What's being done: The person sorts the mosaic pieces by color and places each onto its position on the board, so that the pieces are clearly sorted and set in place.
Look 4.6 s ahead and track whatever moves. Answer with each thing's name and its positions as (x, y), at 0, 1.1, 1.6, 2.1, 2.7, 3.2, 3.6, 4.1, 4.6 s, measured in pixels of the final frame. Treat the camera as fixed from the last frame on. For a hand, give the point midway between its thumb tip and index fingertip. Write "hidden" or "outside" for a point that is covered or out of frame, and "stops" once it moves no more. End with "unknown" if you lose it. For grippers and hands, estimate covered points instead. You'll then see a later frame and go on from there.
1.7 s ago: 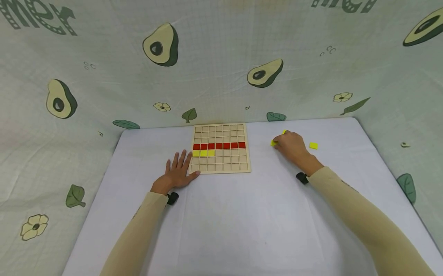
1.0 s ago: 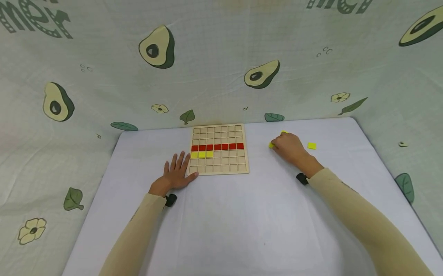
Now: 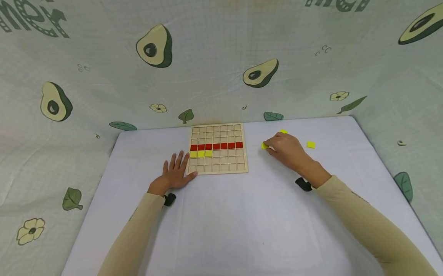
yellow square mosaic tile: (264, 146) (229, 152) (219, 152) (217, 152) stops
right hand: (268, 148) (231, 154) (222, 155) (221, 155) (220, 154) (219, 154) (220, 155) (222, 157) (230, 154)

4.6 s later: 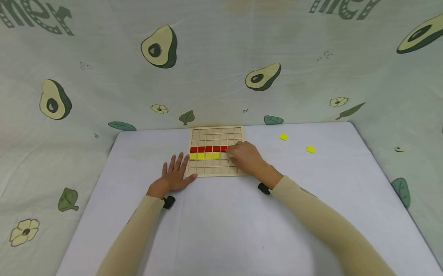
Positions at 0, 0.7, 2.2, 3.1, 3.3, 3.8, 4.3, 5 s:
yellow square mosaic tile: (311, 150) (311, 150) (310, 150) (310, 150) (309, 150) (306, 151) (278, 150) (238, 154)
right hand: (230, 156) (281, 151) (316, 151) (315, 151) (314, 152) (311, 152) (282, 152) (239, 155)

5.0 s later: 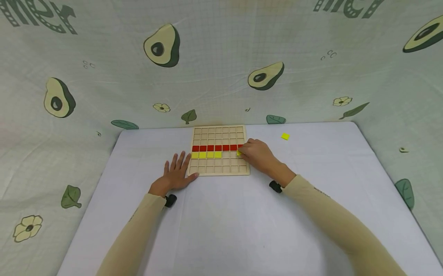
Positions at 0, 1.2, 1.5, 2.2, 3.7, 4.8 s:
yellow square mosaic tile: (239, 153) (224, 154) stops
right hand: (241, 154) (226, 156) (227, 156) (228, 160) (286, 135) (289, 137)

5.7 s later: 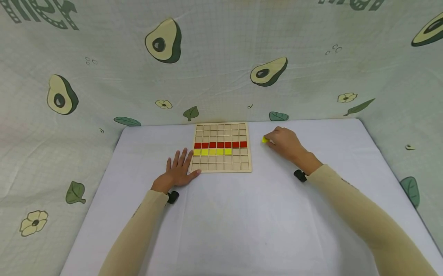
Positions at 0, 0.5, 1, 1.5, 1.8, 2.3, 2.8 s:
yellow square mosaic tile: (264, 140) (243, 149) (236, 151) stops
right hand: (269, 141) (245, 151) (238, 154) (236, 153) (237, 154) stops

